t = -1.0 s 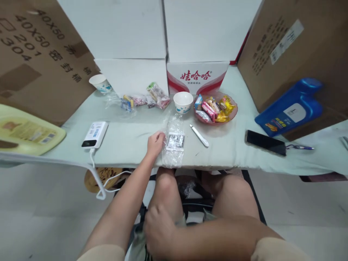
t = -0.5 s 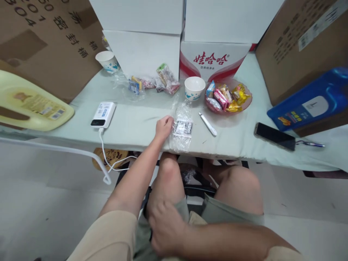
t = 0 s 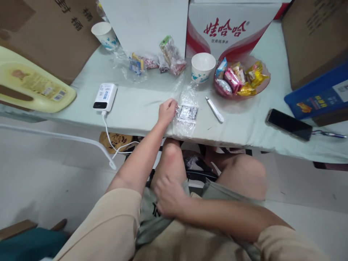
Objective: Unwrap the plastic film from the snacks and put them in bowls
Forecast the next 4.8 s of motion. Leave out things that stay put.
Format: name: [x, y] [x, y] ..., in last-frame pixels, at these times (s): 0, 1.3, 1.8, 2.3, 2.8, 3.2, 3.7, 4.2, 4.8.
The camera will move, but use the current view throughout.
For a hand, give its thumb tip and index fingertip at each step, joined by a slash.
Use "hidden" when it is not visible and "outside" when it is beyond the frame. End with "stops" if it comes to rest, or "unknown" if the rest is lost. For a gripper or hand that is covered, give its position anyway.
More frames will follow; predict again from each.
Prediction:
clear plastic film: [186, 110] [163, 91] [169, 104] [178, 107] [175, 108] [178, 109] stops
black and white snack packet: [188, 113] [188, 113] [185, 101] [253, 69] [257, 74] stops
left hand: [174, 102]/[177, 108] [153, 92]/[156, 96] [152, 98]/[152, 103] [152, 98]/[152, 101] [152, 98]/[153, 101] [152, 97]/[153, 101] [155, 96]/[155, 100] stops

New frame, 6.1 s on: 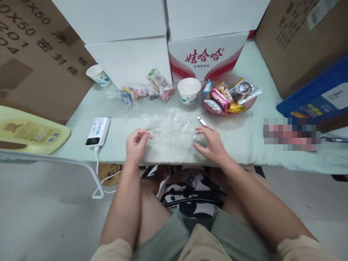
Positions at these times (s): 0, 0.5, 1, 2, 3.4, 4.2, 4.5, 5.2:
clear plastic film: [173, 127] [173, 136] [174, 138] [175, 149] [179, 149] [187, 138] [194, 132] [196, 135]
left hand: [151, 135]/[150, 136] [154, 141]/[147, 130] [150, 134]/[147, 133] [156, 136]/[150, 124] [166, 135]/[167, 134] [184, 133]/[183, 129] [188, 129]/[185, 131] [188, 127]/[188, 128]
right hand: [195, 144]/[195, 136] [201, 127]/[205, 128] [203, 125]/[205, 119] [201, 158]/[190, 144] [191, 133]/[188, 132] [197, 133]/[198, 130] [205, 133]/[207, 126] [209, 132]/[214, 119]

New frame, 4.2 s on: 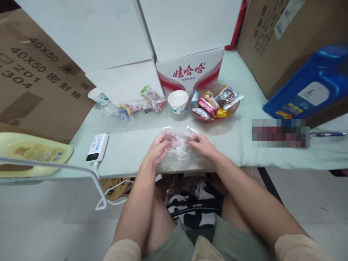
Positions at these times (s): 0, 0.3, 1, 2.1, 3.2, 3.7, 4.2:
clear plastic film: [178, 146] [185, 139] [187, 142] [191, 131] [203, 127] hidden hidden
left hand: [174, 142]/[174, 138] [179, 138]/[177, 140] [179, 136]/[179, 137] [191, 130]/[189, 131] [179, 132]/[179, 134] [174, 134]/[175, 136] [170, 136]/[172, 138]
right hand: [186, 141]/[189, 138] [194, 140]/[196, 133] [198, 139]/[204, 125] [203, 134]/[203, 132] [200, 131]/[212, 132] [166, 98]/[168, 94] unknown

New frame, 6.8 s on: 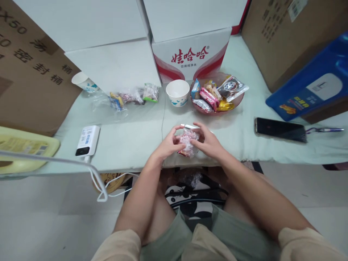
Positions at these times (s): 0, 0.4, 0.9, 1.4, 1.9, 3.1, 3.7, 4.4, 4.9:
red snack packet: [188, 143] [193, 134] [171, 125] [167, 125] [169, 124] [184, 132] [189, 131] [195, 132] [198, 129]
clear plastic film: [188, 142] [192, 134] [172, 125] [168, 125] [170, 124] [183, 133] [187, 133] [163, 143] [165, 134]
white utility knife: [191, 127] [194, 128] [197, 129] [193, 121] [187, 129] [209, 126] stops
left hand: [189, 146]/[184, 127] [185, 137]/[180, 124] [174, 129]/[165, 118] [171, 129]/[162, 118] [171, 127]/[163, 116] [180, 131]/[174, 134] [175, 125]/[170, 130] [133, 123]/[140, 128] [139, 123]/[139, 127]
right hand: [190, 140]/[190, 125] [197, 135]/[200, 130] [199, 130]/[199, 125] [200, 125]/[194, 125] [193, 132]/[188, 133] [185, 155]/[180, 156] [190, 134]/[193, 124] [201, 127]/[192, 126] [200, 125]/[195, 125]

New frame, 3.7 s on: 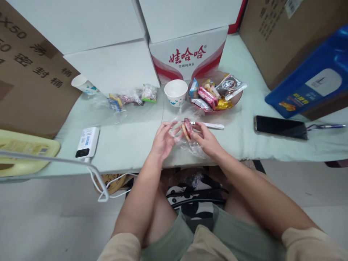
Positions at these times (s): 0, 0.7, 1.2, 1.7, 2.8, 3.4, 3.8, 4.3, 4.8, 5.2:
red snack packet: [188, 130] [194, 131] [196, 129] [234, 117] [210, 76] [214, 77] stops
clear plastic film: [186, 133] [163, 143] [162, 135] [176, 137] [176, 140] [170, 142] [174, 142] [176, 141] [174, 141] [183, 144]
left hand: [173, 125]/[169, 130] [131, 124]/[139, 129] [137, 124]/[138, 127] [148, 124]/[147, 126] [151, 122]/[151, 125] [155, 140]/[148, 127] [155, 142]/[156, 134] [160, 141]/[161, 133] [156, 135]/[156, 127] [170, 174]/[171, 161]
right hand: [189, 134]/[192, 123] [199, 126]/[190, 125] [199, 125]/[193, 124] [232, 112]/[234, 108] [212, 77]/[214, 69] [194, 160]/[190, 144] [193, 158]/[190, 143] [194, 159]/[191, 142] [200, 167]/[188, 153] [204, 163]/[197, 156]

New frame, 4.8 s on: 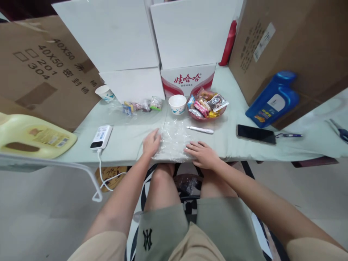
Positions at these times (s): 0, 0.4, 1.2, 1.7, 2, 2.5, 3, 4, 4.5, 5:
clear plastic film: [173, 140] [180, 141] [185, 145] [184, 147] [184, 147] [180, 150] [179, 151] [189, 158] [183, 154] [185, 157]
left hand: [159, 134]/[160, 128] [167, 163]/[170, 153] [161, 156]/[158, 158] [165, 156]/[163, 155] [159, 141]/[159, 149] [160, 143]/[158, 150] [158, 148]/[157, 151] [183, 162]/[190, 167] [173, 164]/[174, 167] [181, 169]/[180, 172]
right hand: [193, 162]/[184, 150] [196, 156]/[191, 152] [213, 157]/[206, 159] [207, 143]/[209, 146] [206, 143]/[210, 136] [202, 148]/[201, 138] [204, 149]/[198, 140] [204, 166]/[203, 155] [193, 158]/[193, 156] [192, 158]/[198, 151]

